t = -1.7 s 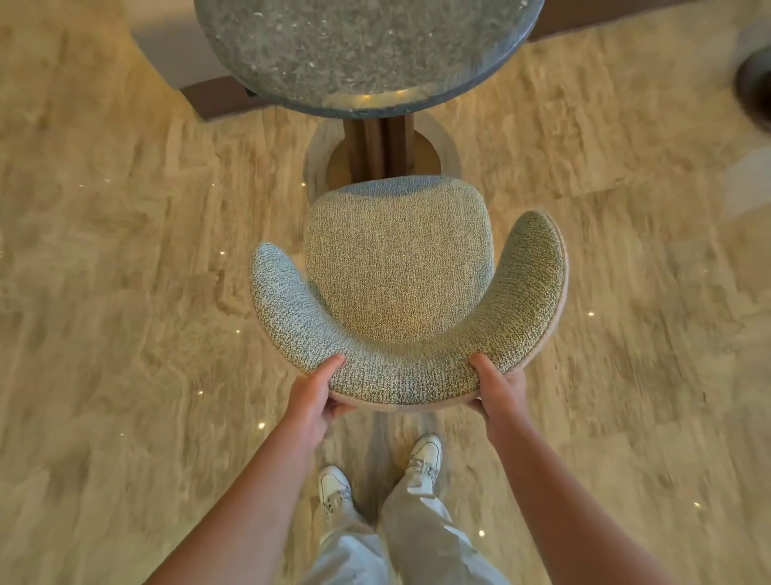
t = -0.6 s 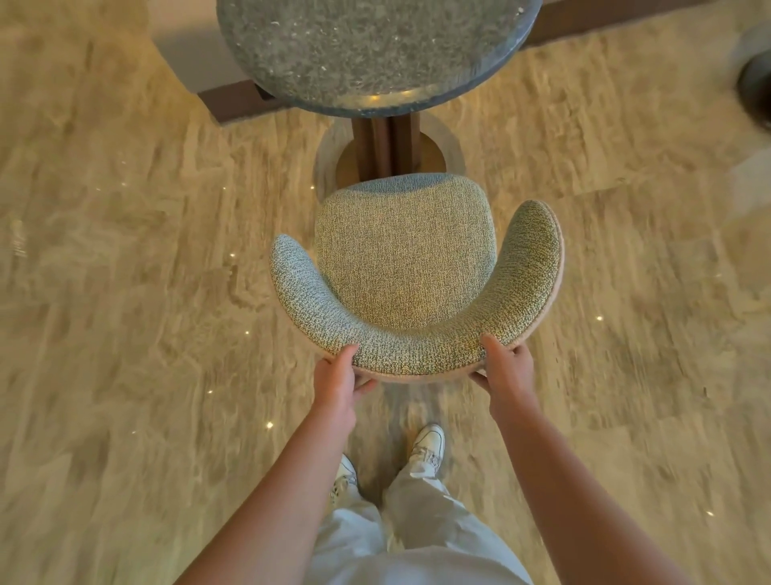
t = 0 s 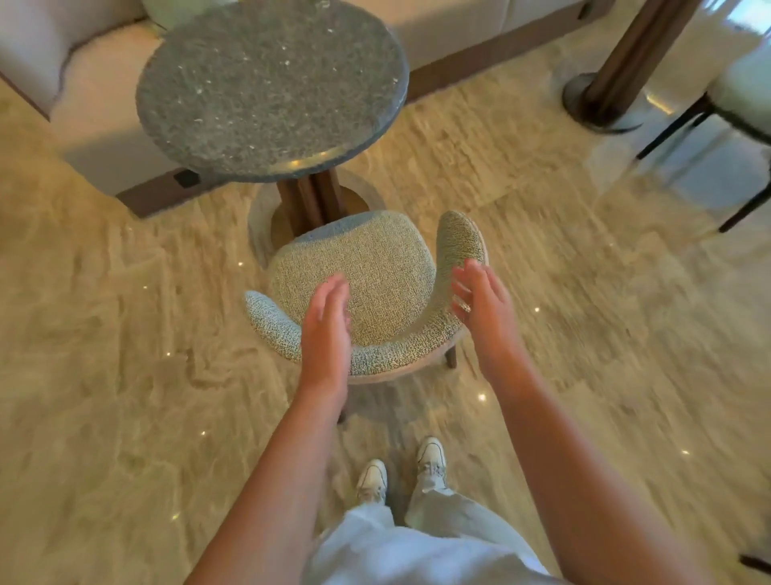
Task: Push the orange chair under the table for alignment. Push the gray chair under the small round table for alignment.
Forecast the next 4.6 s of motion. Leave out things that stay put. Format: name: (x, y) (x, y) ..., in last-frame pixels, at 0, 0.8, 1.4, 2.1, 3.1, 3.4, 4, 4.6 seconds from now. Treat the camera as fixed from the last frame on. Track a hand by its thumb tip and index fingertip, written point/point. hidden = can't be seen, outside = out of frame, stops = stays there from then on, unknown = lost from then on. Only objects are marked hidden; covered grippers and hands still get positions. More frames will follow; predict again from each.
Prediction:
left hand: (344, 282)/(347, 267) outside outside outside outside outside outside outside
right hand: (467, 260)/(458, 261) outside outside outside outside outside outside outside

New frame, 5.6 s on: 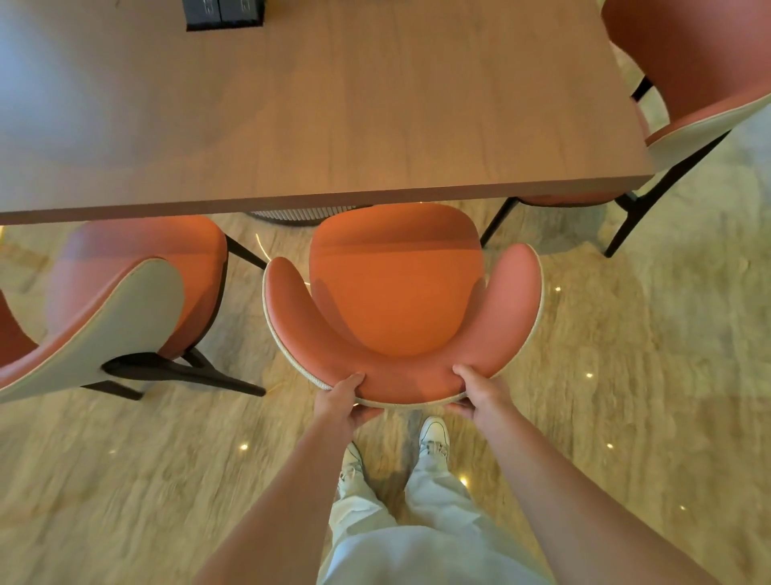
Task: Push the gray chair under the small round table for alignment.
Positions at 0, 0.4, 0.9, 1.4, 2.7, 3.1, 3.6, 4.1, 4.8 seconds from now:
orange chair with cream back: (120, 310) (120, 310) (120, 310) (120, 310) (120, 310) (120, 310) (98, 318) (99, 320) (84, 322)
left hand: (367, 377)/(359, 385) (368, 382)/(359, 389) (353, 386)/(352, 393) (250, 390)/(273, 389) outside outside outside outside outside
right hand: (447, 369)/(460, 375) (449, 374)/(460, 381) (447, 371)/(452, 382) (413, 403)/(413, 407) (25, 315)/(72, 314) outside/(39, 348) (5, 363)/(43, 368) (22, 358)/(55, 364) (33, 365)/(51, 366)

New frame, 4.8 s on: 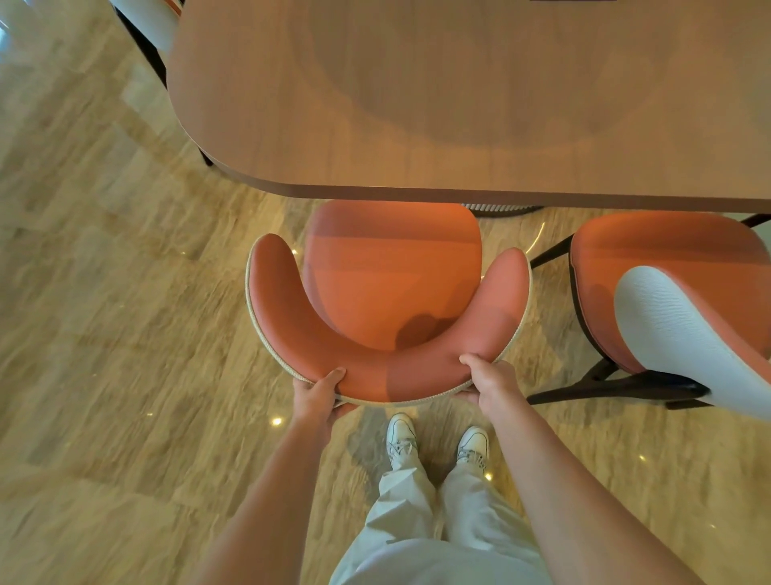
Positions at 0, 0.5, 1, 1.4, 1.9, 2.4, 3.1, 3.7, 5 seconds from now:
left hand: (344, 372)/(325, 369) (341, 364)/(326, 369) (299, 405)/(318, 391) outside/(202, 500) unknown
right hand: (458, 360)/(465, 362) (457, 359)/(462, 363) (479, 370)/(472, 365) (427, 440)/(394, 389) unknown

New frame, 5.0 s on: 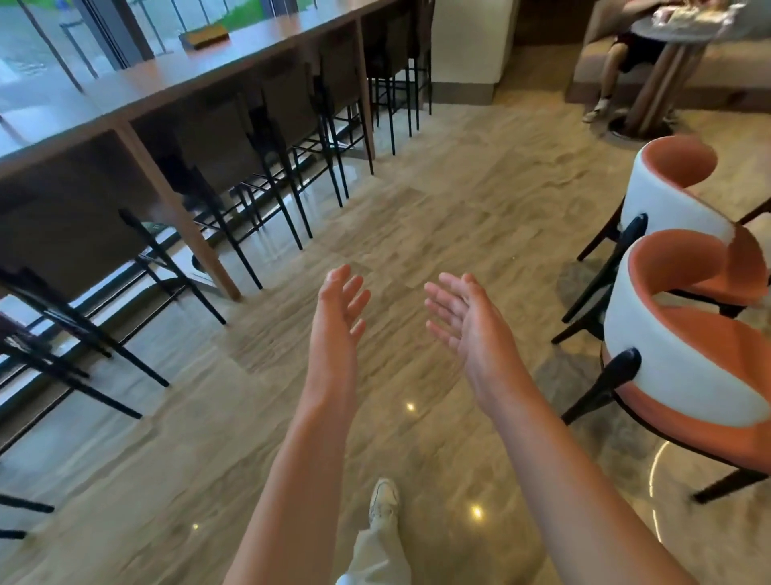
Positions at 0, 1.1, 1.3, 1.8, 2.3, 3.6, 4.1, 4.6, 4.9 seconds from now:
orange chair with cream back: (689, 352) (689, 352) (689, 352) (689, 352) (689, 352) (689, 352) (671, 324) (667, 328) (680, 337)
left hand: (334, 270)/(350, 258) (508, 55)/(523, 65) (525, 57)/(537, 70) (606, 36)/(622, 56) (655, 60)/(666, 84) (663, 234)/(654, 243) (655, 250)/(640, 255) (642, 259)/(634, 262) (652, 265)/(650, 266)
right hand: (462, 277)/(437, 271) (605, 78)/(590, 84) (610, 84)/(597, 91) (669, 76)/(663, 89) (708, 102)/(700, 113) (660, 292)/(656, 294) (665, 297)/(647, 321) (657, 310)/(648, 327) (674, 326)/(674, 332)

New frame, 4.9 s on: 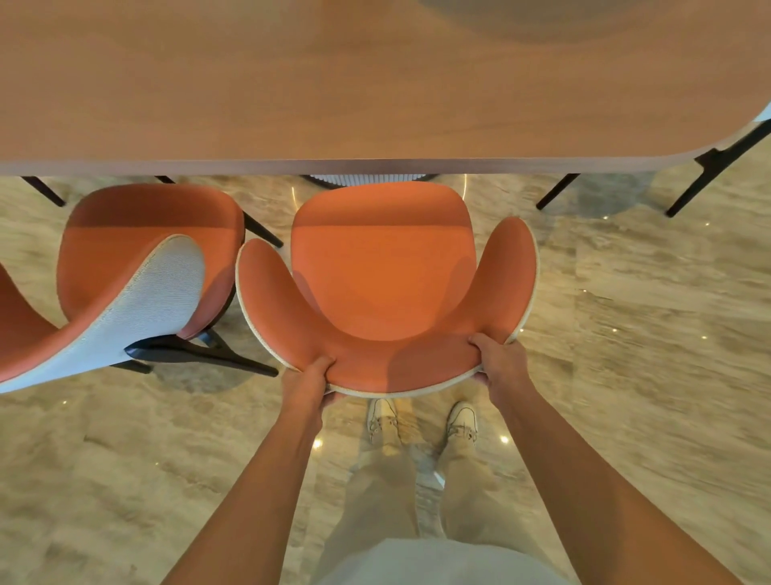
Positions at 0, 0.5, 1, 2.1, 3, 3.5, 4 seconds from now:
orange chair with cream back: (385, 294) (432, 298) (434, 305) (437, 308) (437, 308) (443, 307) (468, 310)
left hand: (333, 358)/(323, 355) (391, 362)/(380, 364) (397, 368)/(381, 375) (398, 364)/(388, 367) (398, 365)/(387, 369) (408, 381)/(398, 385) (437, 376)/(425, 382)
right hand: (468, 336)/(479, 336) (526, 344)/(540, 345) (525, 352)/(537, 354) (522, 341)/(536, 352) (521, 350)/(536, 352) (538, 357)/(546, 355) (568, 364)/(577, 362)

